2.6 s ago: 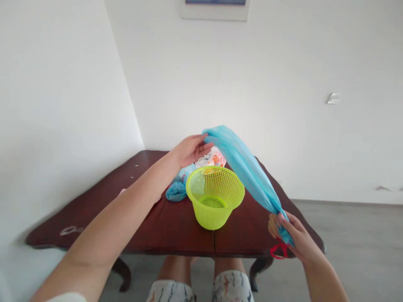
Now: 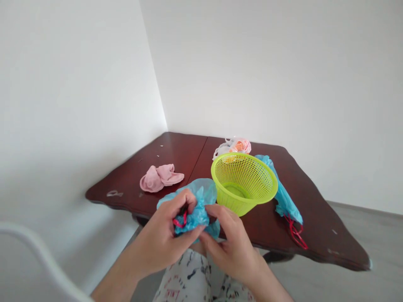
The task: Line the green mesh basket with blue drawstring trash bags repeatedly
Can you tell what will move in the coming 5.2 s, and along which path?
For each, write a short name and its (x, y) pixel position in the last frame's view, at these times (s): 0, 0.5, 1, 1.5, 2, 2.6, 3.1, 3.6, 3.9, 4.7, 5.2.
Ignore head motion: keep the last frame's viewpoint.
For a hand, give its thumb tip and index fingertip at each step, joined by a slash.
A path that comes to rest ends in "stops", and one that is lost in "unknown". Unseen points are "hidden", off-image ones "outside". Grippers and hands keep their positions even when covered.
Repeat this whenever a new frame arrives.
blue drawstring trash bag: (192, 210) (193, 239) (216, 263) (222, 269) (219, 274) (208, 263) (220, 271) (222, 270) (216, 252) (222, 257) (215, 286)
left hand: (200, 223)/(188, 220) (192, 212)/(184, 199) (180, 221)/(191, 222) (219, 228)/(212, 232) (221, 235)/(219, 231) (200, 212)/(199, 215) (220, 235)/(222, 227) (224, 227)/(226, 229) (197, 201)/(198, 209) (144, 191)/(143, 202) (149, 188)/(164, 191)
right hand: (202, 230)/(200, 217) (220, 243)/(223, 243) (230, 231)/(229, 231) (231, 232)/(228, 241) (224, 229)/(227, 225) (236, 226)/(234, 236) (237, 221)/(233, 223) (233, 228)/(228, 227) (257, 222)/(252, 224) (285, 233)/(283, 245) outside

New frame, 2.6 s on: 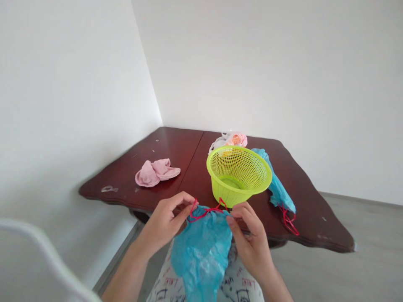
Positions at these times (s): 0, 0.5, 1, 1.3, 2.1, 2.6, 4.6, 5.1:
blue drawstring trash bag: (203, 251) (215, 258) (217, 256) (212, 240) (217, 244) (211, 273) hidden (199, 263)
left hand: (195, 203)/(195, 207) (215, 224)/(217, 217) (219, 216)/(220, 219) (192, 192)/(193, 201) (136, 183)/(136, 195) (139, 178)/(155, 181) unknown
right hand: (230, 216)/(228, 224) (231, 211)/(227, 212) (228, 218)/(223, 217) (251, 211)/(246, 213) (277, 220)/(275, 231) (329, 296)/(302, 290) (276, 266)/(297, 234) (192, 297)/(179, 300)

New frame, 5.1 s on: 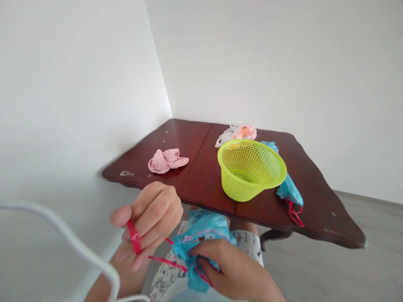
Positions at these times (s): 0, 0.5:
blue drawstring trash bag: (205, 239) (226, 249)
right hand: (198, 264)/(187, 266) (230, 258)/(220, 228)

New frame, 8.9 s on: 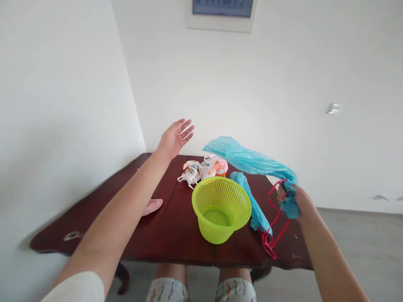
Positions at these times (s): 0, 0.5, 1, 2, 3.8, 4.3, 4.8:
blue drawstring trash bag: (254, 206) (254, 206) (254, 206) (254, 206) (217, 167) (222, 154) (228, 174)
blue drawstring trash bag: (252, 162) (255, 194) (249, 169) (270, 210) stops
left hand: (182, 124)/(183, 124) (169, 194)/(165, 196) (167, 207)/(166, 210) (167, 209)/(166, 211) (202, 154)/(206, 163) (170, 121)/(184, 125) (194, 152)/(195, 159)
right hand: (281, 181)/(280, 187) (266, 215)/(268, 215) (269, 170)/(268, 172) (266, 210)/(260, 199) (220, 163)/(228, 174) (251, 148)/(248, 150) (260, 161)/(259, 169)

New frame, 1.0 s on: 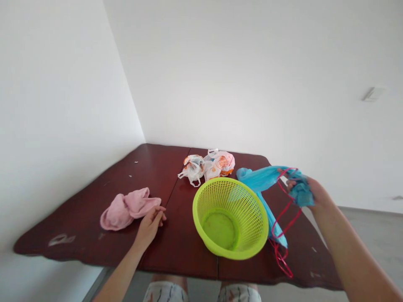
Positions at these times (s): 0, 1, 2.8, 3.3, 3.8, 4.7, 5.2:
blue drawstring trash bag: (268, 214) (268, 214) (235, 191) (243, 167) (247, 192) (230, 228) (242, 203)
blue drawstring trash bag: (274, 179) (312, 252) stops
left hand: (165, 211)/(164, 212) (165, 212)/(165, 214) (209, 170)/(214, 178) (146, 102)/(173, 110) (195, 155)/(197, 163) (232, 183)/(233, 181) (221, 166)/(209, 170)
right hand: (291, 173)/(288, 175) (280, 217)/(273, 203) (242, 185)/(250, 196) (303, 159)/(290, 159) (299, 173)/(294, 183) (241, 209)/(239, 186) (281, 182)/(284, 182)

